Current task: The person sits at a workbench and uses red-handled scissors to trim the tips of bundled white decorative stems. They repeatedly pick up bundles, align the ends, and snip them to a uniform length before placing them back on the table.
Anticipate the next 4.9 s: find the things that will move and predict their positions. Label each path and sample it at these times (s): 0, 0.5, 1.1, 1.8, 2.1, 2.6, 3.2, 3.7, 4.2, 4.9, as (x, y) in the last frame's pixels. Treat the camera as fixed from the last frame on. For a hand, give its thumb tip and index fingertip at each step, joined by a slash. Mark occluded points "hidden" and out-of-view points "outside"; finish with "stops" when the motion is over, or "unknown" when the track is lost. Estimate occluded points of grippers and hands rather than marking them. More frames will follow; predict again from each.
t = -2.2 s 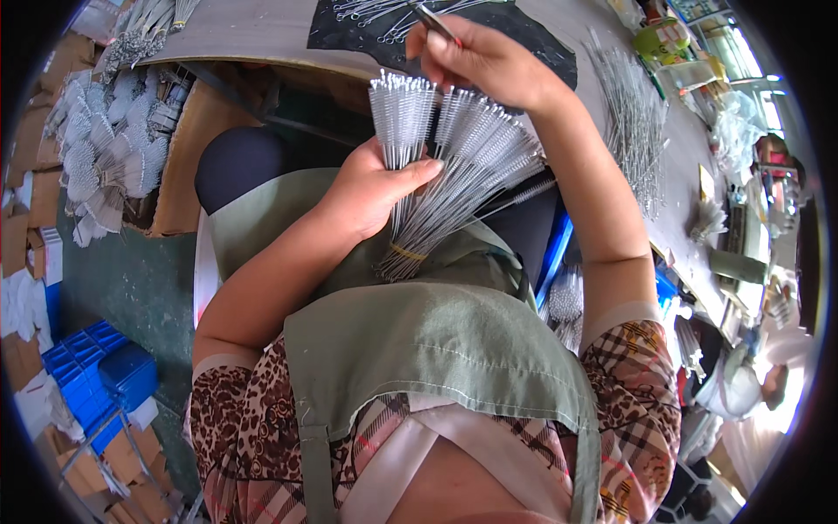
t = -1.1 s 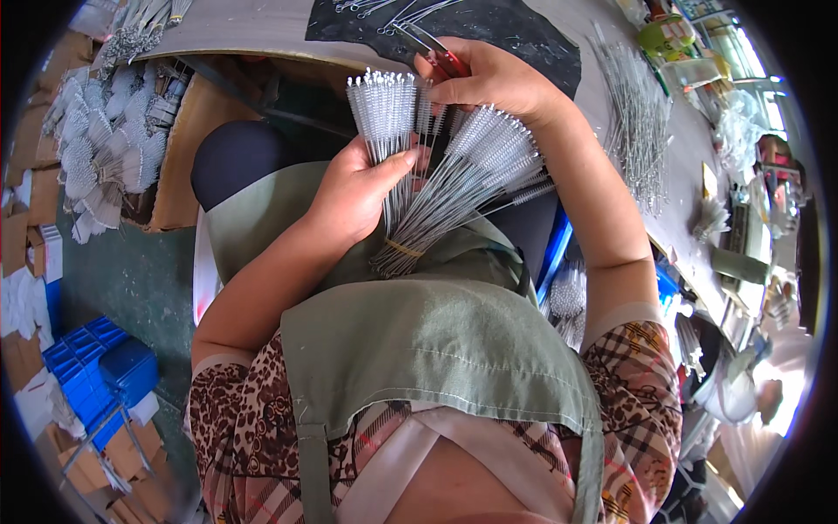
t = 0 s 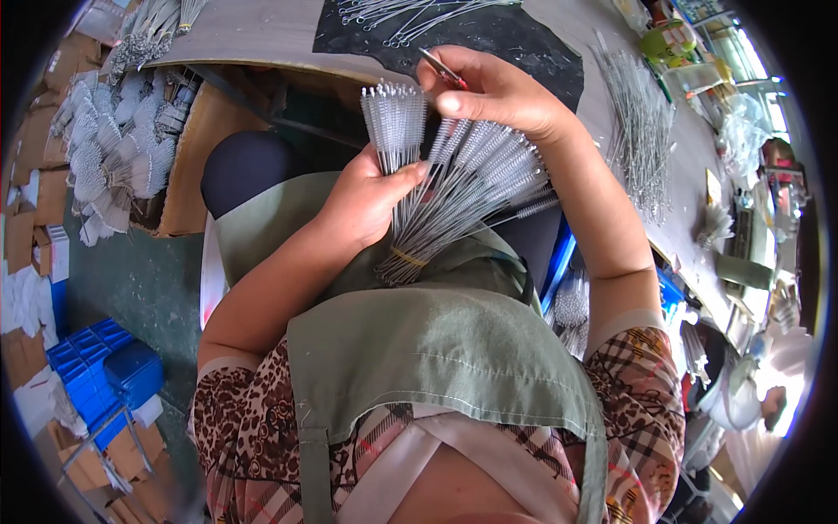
left hand: (423, 165)/(423, 148) (419, 165)/(421, 150) (424, 165)/(422, 149) (424, 167)/(417, 153) (429, 169)/(423, 155) (438, 172)/(433, 157) (424, 168)/(420, 152) stops
right hand: (437, 108)/(430, 95) (429, 110)/(423, 91) (438, 113)/(438, 100) (437, 113)/(441, 100) (440, 104)/(438, 97) (414, 104)/(428, 96) (433, 109)/(427, 94) (432, 116)/(427, 95) (429, 112)/(433, 95) (437, 105)/(422, 88)

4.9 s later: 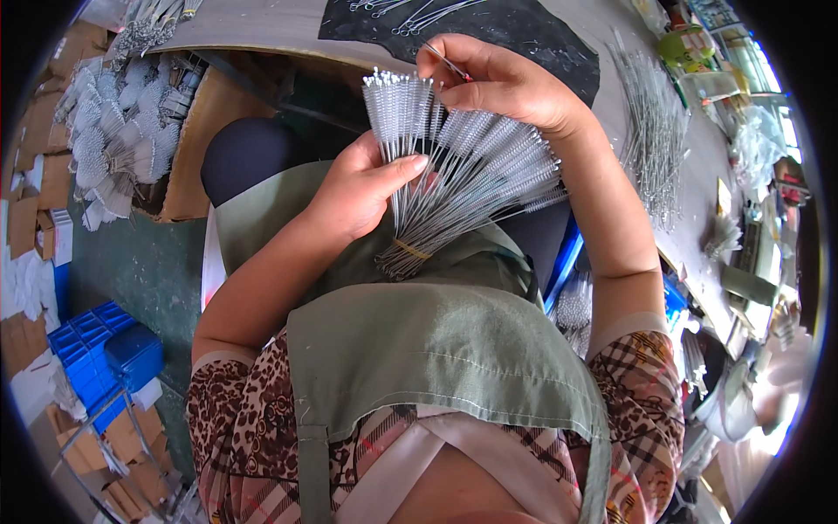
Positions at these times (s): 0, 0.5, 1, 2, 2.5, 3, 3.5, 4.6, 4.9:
red-handled thread snips: (453, 67) (410, 32) (452, 45) (466, 62) (467, 56) (470, 51) (475, 65) (440, 54) (441, 54)
left hand: (424, 159)/(425, 136) (433, 159)/(430, 146) (424, 162)/(427, 140) (429, 163)/(431, 141) (425, 164)/(431, 139) (422, 158)/(425, 138) (417, 158)/(422, 142) (422, 158)/(418, 145) (413, 154)/(406, 151)
right hand: (446, 97)/(431, 78) (382, 61)/(406, 56) (426, 96)/(442, 86) (444, 109)/(446, 90) (447, 117)/(447, 91) (448, 105)/(444, 82) (458, 125)/(450, 96) (423, 97)/(423, 84) (433, 103)/(423, 85)

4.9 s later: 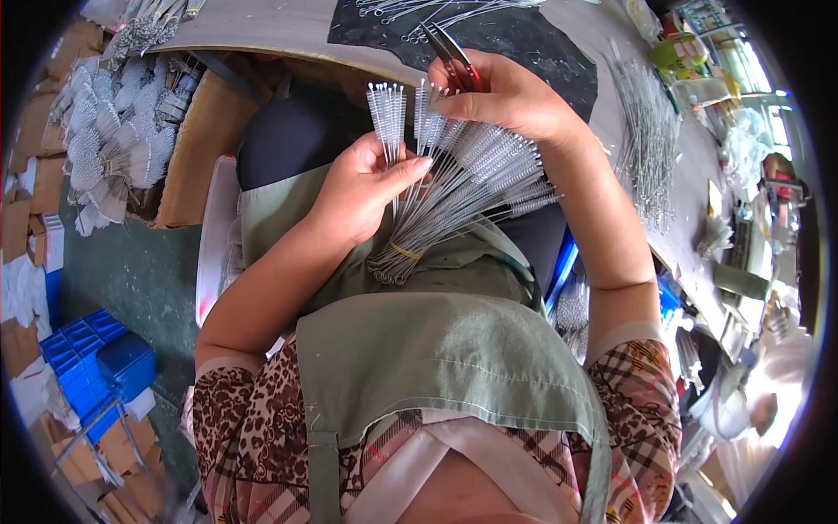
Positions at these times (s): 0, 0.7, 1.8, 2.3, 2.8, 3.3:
red-handled thread snips: (453, 62) (445, 67) (448, 61) (393, 66) (387, 120) (469, 150)
rubber-banded bundle of white wire brushes: (440, 185) (443, 189) (449, 190) (423, 189) (435, 223) (461, 248)
left hand: (423, 159)/(415, 156) (411, 157)/(417, 153) (400, 147)/(401, 143) (357, 112)/(391, 108) (463, 164)/(487, 198) (421, 295)/(453, 257)
right hand: (444, 109)/(434, 91) (431, 106)/(431, 96) (414, 97)/(419, 94) (388, 113)/(392, 104) (379, 180)/(387, 156) (431, 177)/(441, 132)

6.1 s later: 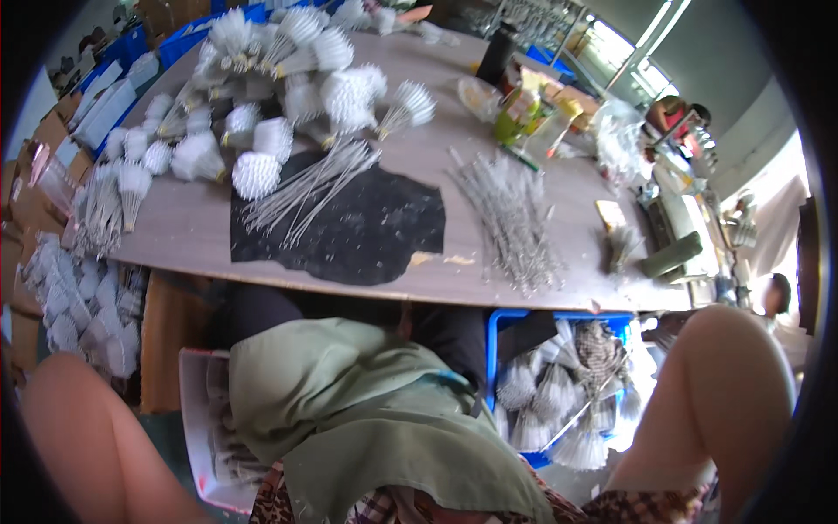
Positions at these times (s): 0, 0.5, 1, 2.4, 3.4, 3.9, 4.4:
red-handled thread snips: hidden (435, 247) (445, 220) (476, 247) (468, 234) (464, 240) (475, 237)
small loose bunch of wire brushes: (312, 187) (322, 182) (318, 177) (543, 379) hidden hidden hidden

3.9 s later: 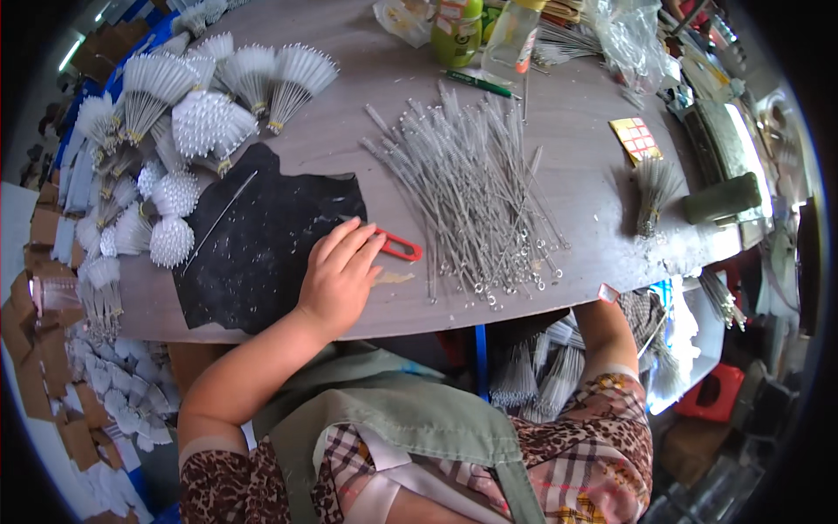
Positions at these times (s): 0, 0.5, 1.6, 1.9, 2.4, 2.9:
red-handled thread snips: (394, 245) (406, 240) (260, 319) stops
single thin wire brush: (220, 220) (220, 220) (310, 215) (464, 358) (538, 411) hidden
left hand: (375, 269)/(383, 238) (390, 240)/(389, 235) (277, 245)/(290, 221) (442, 322)/(450, 308) (506, 394)/(511, 367) (363, 361)/(372, 346)
right hand: (563, 240)/(567, 238) (523, 336)/(529, 336) (353, 394)/(347, 352) (479, 442)/(465, 445) (526, 461)/(520, 465) (578, 264)/(577, 268)

